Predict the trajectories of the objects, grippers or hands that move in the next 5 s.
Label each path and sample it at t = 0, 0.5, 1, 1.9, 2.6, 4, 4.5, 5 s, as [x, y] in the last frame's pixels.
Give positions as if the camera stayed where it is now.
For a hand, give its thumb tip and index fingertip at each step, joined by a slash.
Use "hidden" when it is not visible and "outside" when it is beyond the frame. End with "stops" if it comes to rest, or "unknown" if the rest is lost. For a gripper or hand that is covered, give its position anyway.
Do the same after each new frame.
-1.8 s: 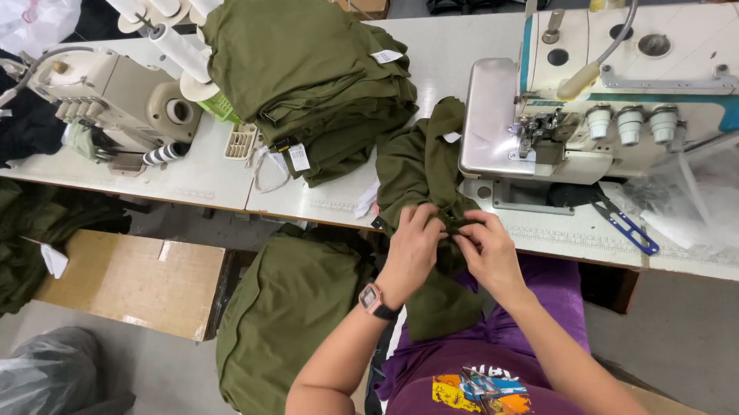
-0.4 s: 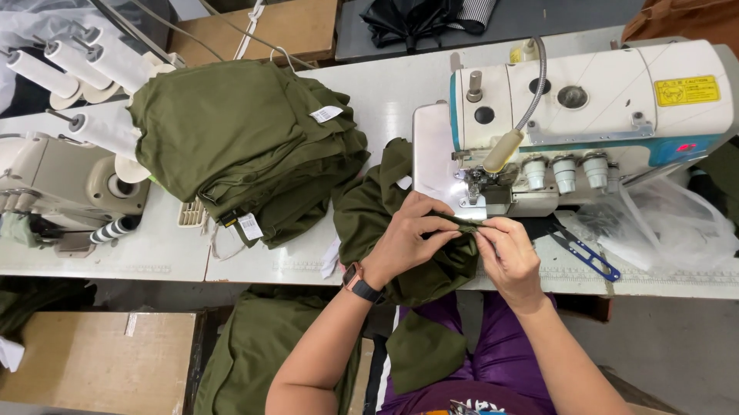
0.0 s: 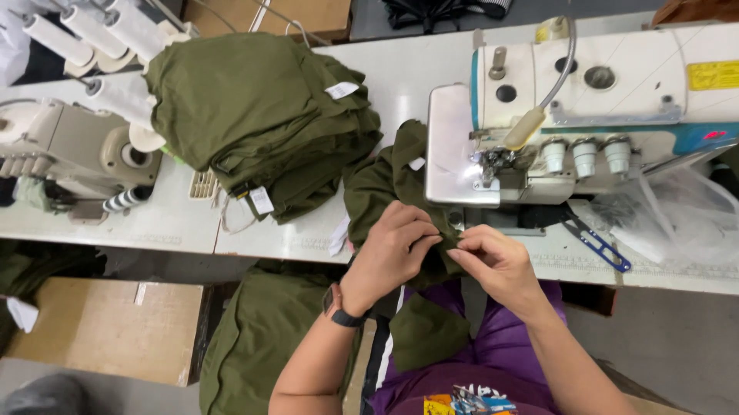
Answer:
olive green garment: [404, 207] [393, 231] [406, 236] [415, 247] [411, 239] [405, 227] [388, 226] [391, 225]
left hand: [438, 235]/[438, 237] [429, 240]/[426, 241] [450, 302]/[437, 307] [396, 219]/[400, 224] [378, 184]/[369, 183] [392, 239]/[381, 248] [433, 256]/[441, 249] [438, 250]/[444, 249]
right hand: [452, 252]/[459, 254] [445, 233]/[450, 235] [507, 280]/[505, 283] [484, 269]/[481, 266] [505, 250]/[499, 245] [490, 233]/[484, 229] [446, 251]/[443, 250] [456, 253]/[451, 254]

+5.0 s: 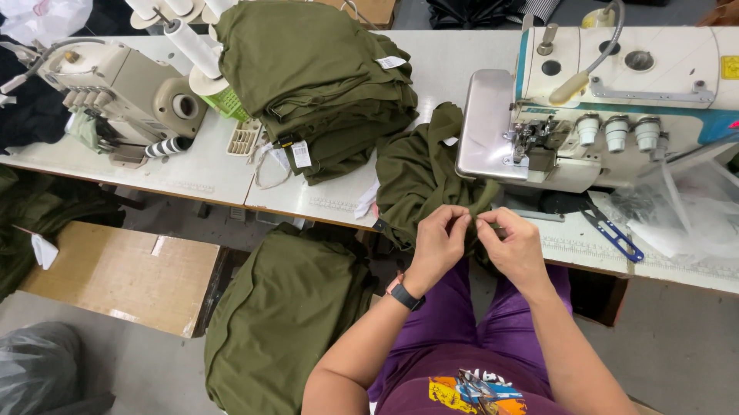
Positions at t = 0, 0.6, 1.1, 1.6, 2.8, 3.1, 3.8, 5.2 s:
olive green garment: [425, 184] [443, 195] [437, 191] [435, 191] [426, 181] [430, 182] [450, 171] [466, 154]
left hand: [465, 215]/[470, 215] [411, 164]/[416, 162] [438, 189]/[446, 179] [512, 264]/[511, 260] [450, 202]/[446, 199] [446, 207]/[447, 204] [505, 187]/[518, 173] [531, 157]/[536, 158]
right hand: [481, 221]/[476, 221] [513, 188]/[507, 189] [515, 202]/[501, 201] [539, 219]/[526, 214] [458, 206]/[465, 204] [453, 212]/[457, 206] [514, 187]/[516, 186] [545, 169]/[546, 171]

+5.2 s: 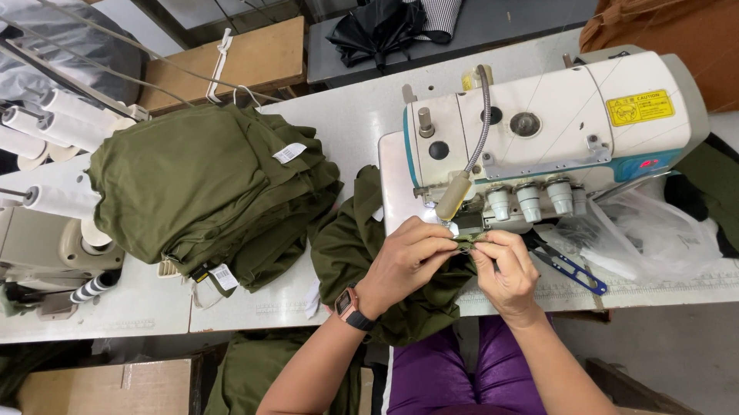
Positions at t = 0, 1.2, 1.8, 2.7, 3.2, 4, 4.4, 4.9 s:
olive green garment: [381, 263] [376, 260] [374, 258] [367, 261] [363, 274] [386, 264] [383, 262] [393, 276]
left hand: [452, 246]/[455, 249] [430, 243]/[444, 251] [435, 246]/[445, 246] [438, 257]/[441, 256] [387, 285]/[390, 284] [435, 202]/[422, 184] [438, 253]/[448, 246] [396, 249]/[412, 242]
right hand: [474, 242]/[477, 244] [466, 239]/[467, 243] [471, 246]/[466, 248] [465, 251]/[465, 255] [425, 295]/[425, 294] [454, 236]/[460, 235] [458, 243]/[463, 241] [472, 259]/[466, 256]

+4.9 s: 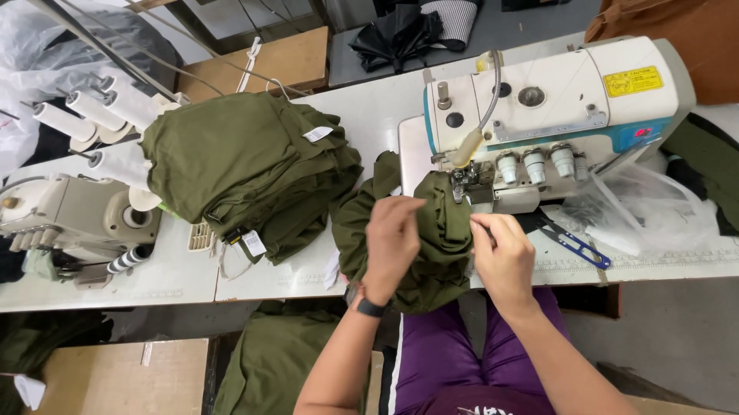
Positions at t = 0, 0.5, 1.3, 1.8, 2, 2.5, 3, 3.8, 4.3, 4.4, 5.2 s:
olive green garment: [406, 236] [398, 240] [402, 239] [408, 259] [407, 257] [408, 250] [405, 247] [403, 242] [397, 243] [397, 244] [406, 249]
left hand: [409, 211]/[424, 202] [423, 233]/[426, 235] [420, 231]/[427, 230] [400, 201]/[403, 188] [410, 205]/[406, 185] [405, 198]/[383, 181] [424, 223]/[414, 211] [435, 255]/[433, 241] [439, 257]/[429, 251] [429, 260]/[424, 252] [433, 272]/[421, 262]
right hand: [477, 222]/[473, 218] [447, 256]/[445, 262] [439, 268]/[435, 266] [438, 233]/[440, 234] [441, 220]/[446, 207] [438, 223]/[439, 216] [442, 251]/[445, 249] [462, 273]/[464, 261] [493, 270]/[486, 266] [487, 266]/[481, 260] [464, 259]/[462, 262]

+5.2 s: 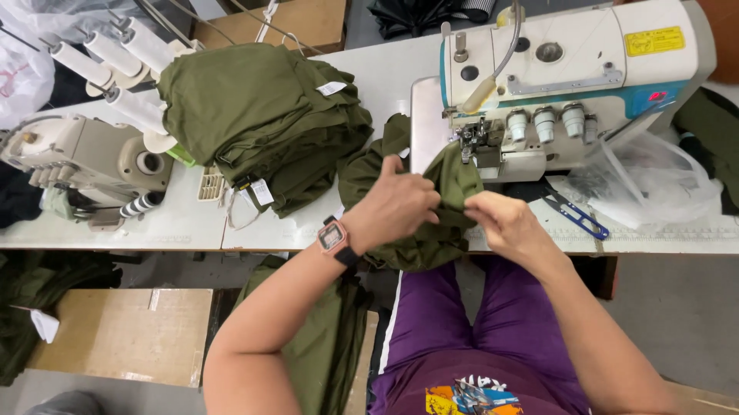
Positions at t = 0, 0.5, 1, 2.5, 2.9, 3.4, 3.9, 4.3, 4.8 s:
olive green garment: [410, 198] [407, 195] [409, 205] [404, 187] stops
left hand: [434, 222]/[424, 211] [447, 225]/[431, 225] [437, 203]/[429, 204] [458, 232]/[448, 243] [461, 238]/[450, 248] [455, 238]/[440, 250] [459, 224]/[450, 231] [464, 200]/[458, 205] [454, 184]/[448, 187]
right hand: [466, 209]/[464, 213] [452, 233]/[450, 227] [465, 198]/[466, 185] [473, 199]/[475, 190] [467, 194]/[466, 199] [464, 205]/[476, 196] [463, 189]/[476, 183] [470, 183]/[476, 181] [478, 192]/[475, 188]

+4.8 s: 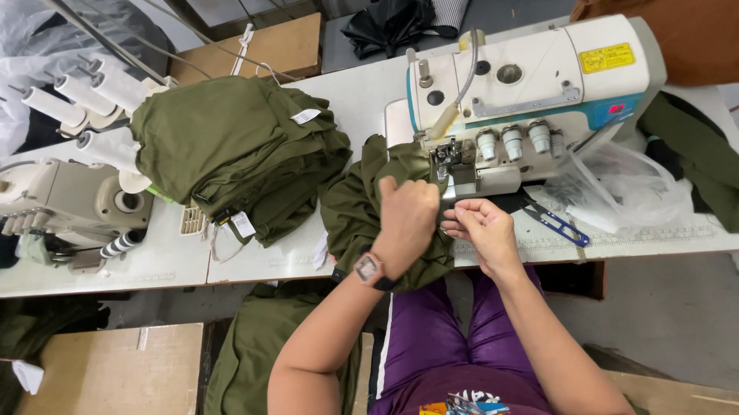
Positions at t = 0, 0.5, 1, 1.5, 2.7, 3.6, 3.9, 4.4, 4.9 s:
olive green garment: [383, 210] [385, 210] [392, 214] [389, 217] [389, 233] [385, 210] [385, 207] stops
left hand: [433, 203]/[428, 207] [444, 212]/[444, 217] [400, 163]/[380, 154] [409, 241]/[417, 238] [382, 200]/[376, 203] [445, 263]/[432, 267] [446, 258]/[433, 262] [442, 231]/[437, 237] [448, 202]/[448, 205]
right hand: [458, 210]/[456, 206] [455, 206]/[446, 201] [442, 217]/[436, 208] [473, 199]/[466, 192] [423, 228]/[415, 214] [442, 216]/[442, 206] [449, 213]/[448, 204] [448, 209]/[445, 202] [456, 209]/[447, 205]

